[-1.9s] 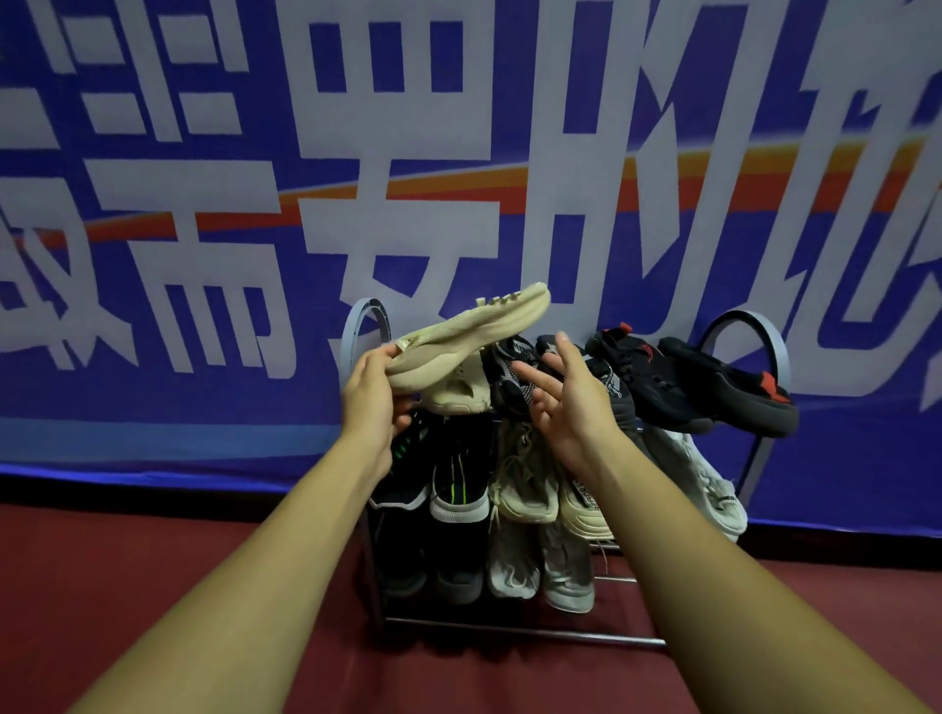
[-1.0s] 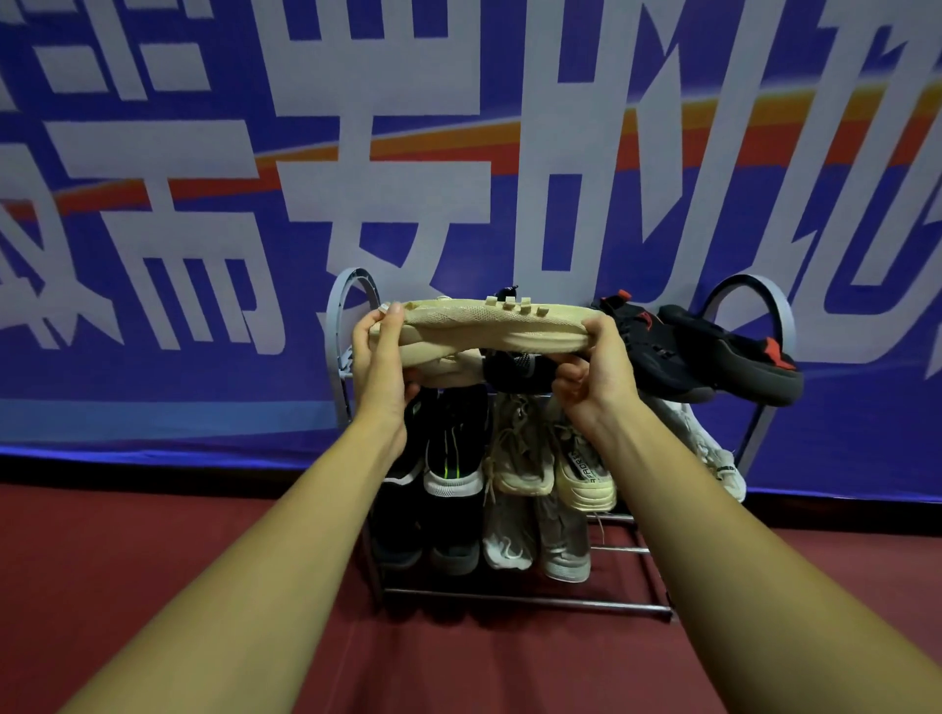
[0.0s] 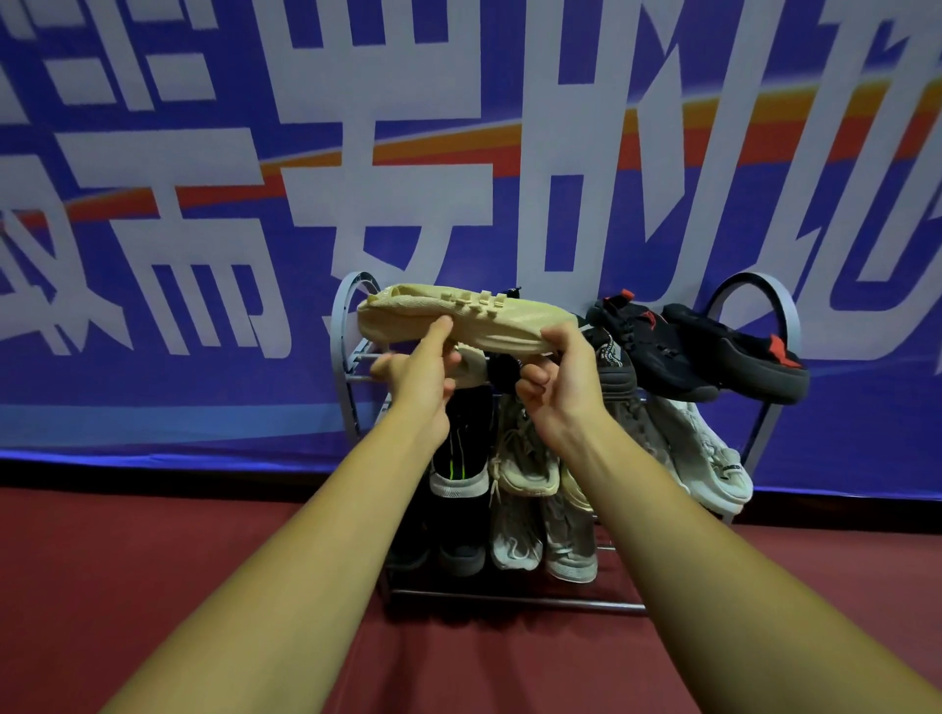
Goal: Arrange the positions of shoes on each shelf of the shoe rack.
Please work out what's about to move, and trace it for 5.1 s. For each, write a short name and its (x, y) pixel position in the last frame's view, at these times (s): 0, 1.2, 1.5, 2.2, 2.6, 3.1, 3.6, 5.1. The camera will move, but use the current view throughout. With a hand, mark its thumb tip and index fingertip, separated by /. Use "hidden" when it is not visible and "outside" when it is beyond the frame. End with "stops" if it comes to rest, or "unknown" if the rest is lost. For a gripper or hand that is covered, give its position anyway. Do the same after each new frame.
cream knit sneaker with lime stripe: (468, 319) (387, 329) (376, 332) (381, 340) stops
black sneaker with white mesh pattern: (608, 362) (608, 362) (608, 362) (608, 362) (608, 362) (608, 362) (592, 352) (574, 326)
left hand: (451, 317)/(416, 335) (362, 342)/(361, 341) (367, 350)/(371, 357) (413, 371)/(410, 378) (477, 378)/(454, 375) (538, 390)/(527, 376) (548, 378)/(542, 371) (486, 327)/(515, 335)
right hand: (535, 336)/(535, 337) (392, 362)/(406, 360) (391, 360)/(386, 356) (443, 377)/(430, 357) (521, 377)/(500, 365) (592, 394)/(581, 353) (605, 363)/(608, 359) (612, 326)/(604, 339)

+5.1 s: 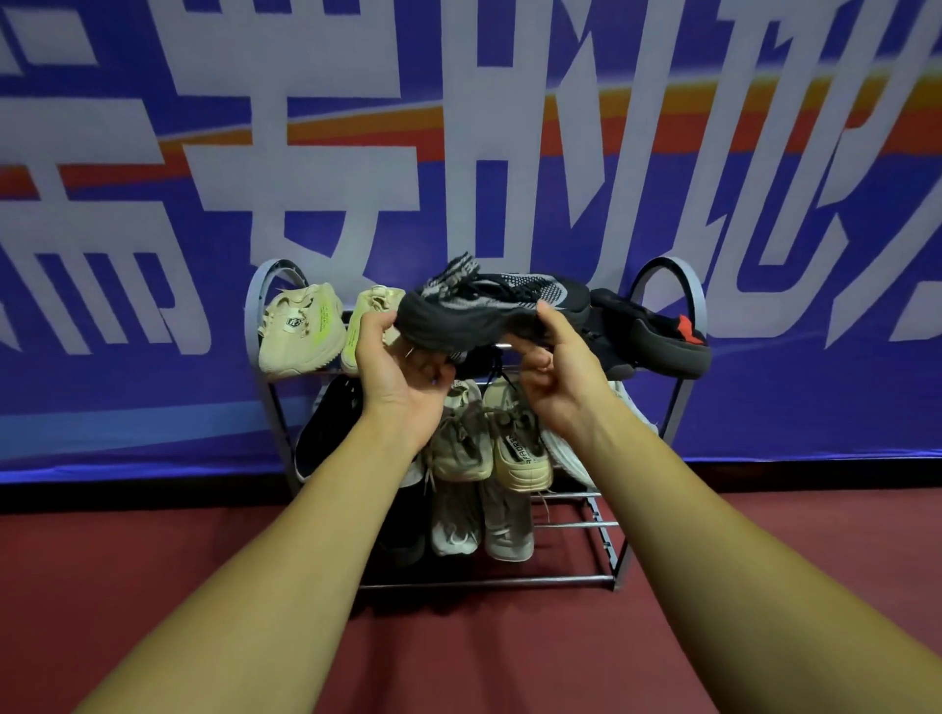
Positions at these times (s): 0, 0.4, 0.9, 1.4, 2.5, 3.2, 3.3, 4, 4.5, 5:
black sneaker with white mesh pattern: (489, 309) (485, 305) (462, 319) (506, 304) (512, 318) (519, 317) stops
black sneaker with red tabs: (652, 336) (652, 336) (652, 336) (652, 336) (652, 336) (652, 336) (651, 331) (648, 323) (548, 308) (544, 317)
left hand: (404, 312)/(435, 320) (464, 313)/(449, 314) (415, 309)/(412, 317) (507, 327)/(480, 315) (517, 352)/(481, 321) (568, 355)/(566, 337) (596, 360)/(596, 342) (606, 356)/(610, 346) (528, 284)/(531, 304) (536, 313)/(523, 325)
right hand: (531, 309)/(524, 322) (505, 319)/(505, 327) (542, 349)/(544, 360) (531, 342)/(535, 344) (531, 346)/(555, 357) (608, 340)/(589, 371) (649, 340)/(623, 373) (687, 338)/(678, 363) (650, 323)/(631, 339) (603, 321)/(597, 337)

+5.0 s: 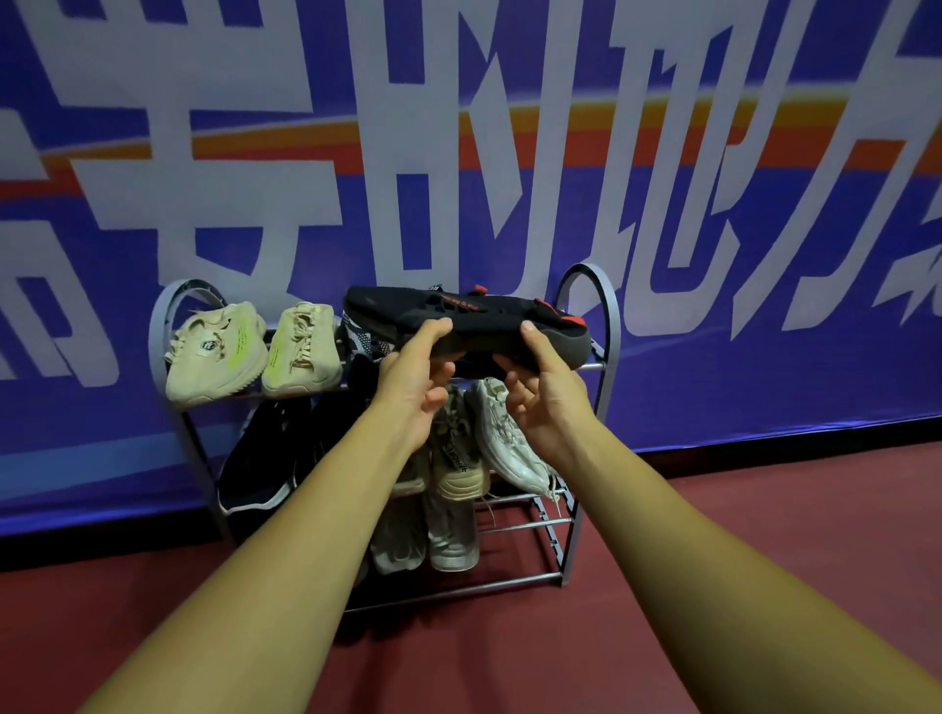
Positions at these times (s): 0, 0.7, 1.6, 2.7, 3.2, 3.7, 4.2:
black sneaker with red tabs: (468, 327) (500, 329) (525, 323) (567, 328) stops
black sneaker with green stripes and white sole: (331, 450) (331, 450) (331, 450) (331, 450) (331, 450) (331, 450) (313, 456)
left hand: (455, 324)/(446, 336) (421, 344)/(428, 349) (518, 340)/(491, 333) (574, 382)/(548, 343) (458, 427)/(458, 412) (350, 467)/(349, 449) (327, 499)/(322, 471)
right hand: (519, 328)/(518, 343) (552, 327)/(544, 339) (542, 341)/(549, 344) (615, 336)/(598, 356) (524, 392)/(516, 402) (363, 463)/(368, 469) (321, 494)/(334, 464)

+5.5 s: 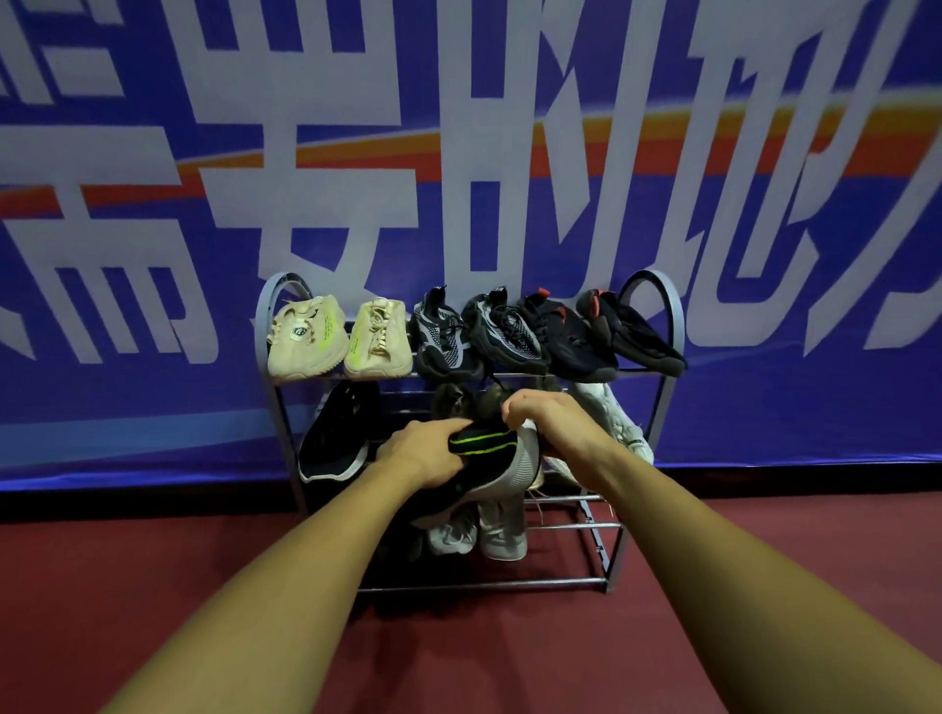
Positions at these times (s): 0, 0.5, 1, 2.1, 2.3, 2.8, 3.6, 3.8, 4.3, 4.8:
black sneaker with green stripes and white sole: (468, 470) (450, 488) (467, 501) (401, 459) (398, 438) (384, 417) (373, 421) (373, 423) (386, 418) (386, 418)
left hand: (463, 458)/(476, 418) (449, 449)/(445, 450) (459, 449)/(436, 475) (379, 454)/(382, 450) (384, 434)/(377, 440) (374, 435)/(370, 422) (373, 454)/(365, 436) (380, 458)/(370, 444) (453, 466)/(449, 446) (519, 485)/(516, 451)
right hand: (514, 428)/(509, 425) (505, 402)/(510, 423) (488, 447)/(504, 463) (440, 491)/(422, 467) (438, 469)/(441, 466) (434, 444)/(436, 438) (411, 446)/(427, 451) (410, 451)/(422, 455) (488, 453)/(495, 451) (518, 503)/(520, 459)

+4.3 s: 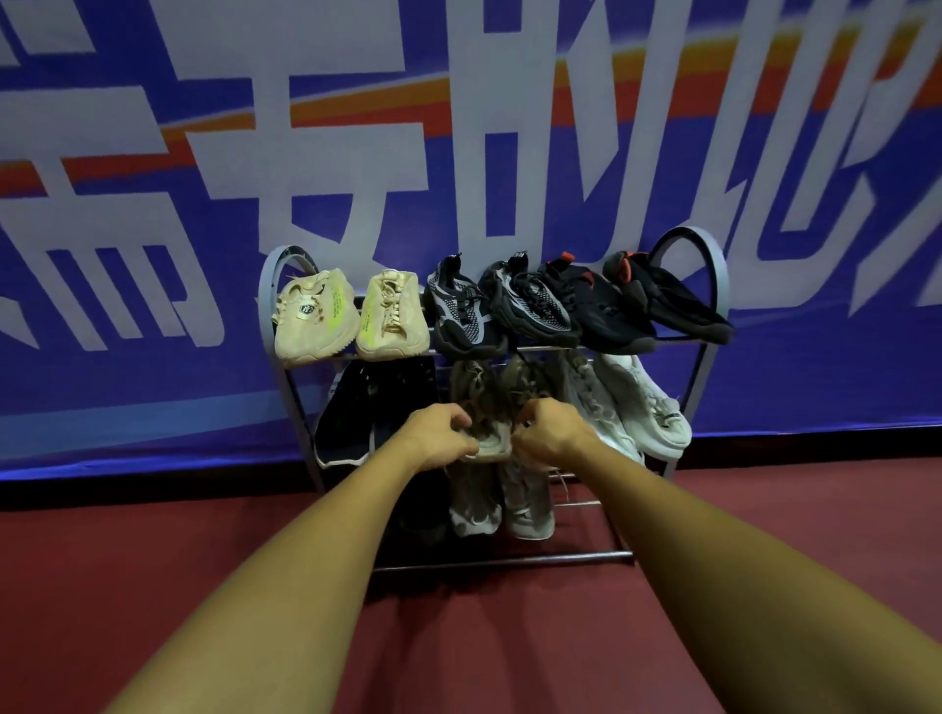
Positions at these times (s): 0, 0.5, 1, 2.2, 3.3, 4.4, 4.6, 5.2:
beige chunky sneaker: (528, 390) (541, 406) (540, 409) (502, 424) (494, 396) (524, 416) (541, 410) (537, 393)
left hand: (478, 449)/(472, 427) (549, 465)/(543, 429) (518, 451)/(528, 438) (485, 421)/(489, 421) (448, 374)/(436, 388) (504, 391)/(492, 395) (529, 403)/(519, 409) (534, 430)/(518, 414)
right hand: (514, 434)/(521, 430) (548, 485)/(547, 438) (544, 461)/(545, 453) (525, 442)/(504, 398) (565, 405)/(564, 404) (551, 451)/(558, 451) (563, 438)/(569, 433) (556, 425)/(555, 420)

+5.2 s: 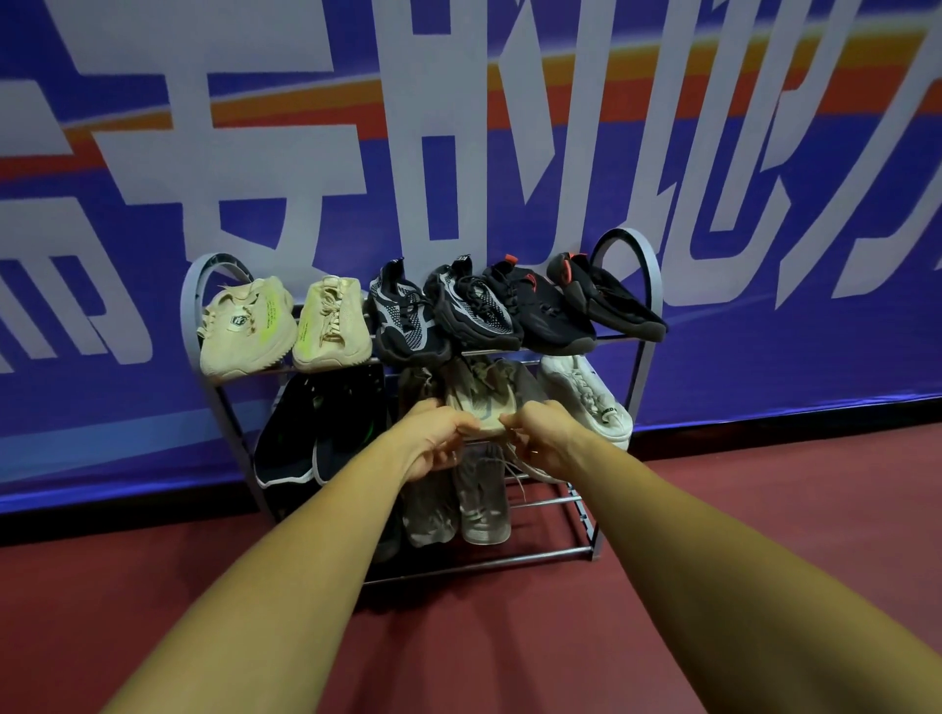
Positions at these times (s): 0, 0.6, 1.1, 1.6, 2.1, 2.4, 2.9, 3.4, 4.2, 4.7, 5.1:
white lace-up sneaker: (587, 399) (587, 399) (587, 399) (587, 399) (598, 398) (598, 391) (537, 420) (493, 436) (499, 451) (512, 459) (546, 426)
left hand: (481, 435)/(465, 419) (460, 456)/(450, 410) (465, 457)/(451, 437) (536, 450)/(527, 435) (606, 445)/(581, 405) (590, 444)/(578, 393) (491, 397)/(487, 374) (464, 452)/(461, 424) (465, 437)/(461, 420) (491, 439)/(473, 463) (521, 405)/(503, 432)
right hand: (504, 428)/(504, 423) (492, 417)/(498, 430) (496, 448)/(507, 435) (589, 434)/(577, 435) (619, 439)/(617, 445) (612, 418)/(608, 419) (580, 471)/(575, 460) (557, 441)/(555, 440) (563, 417)/(569, 418) (574, 399)/(574, 408) (561, 411)/(580, 440)

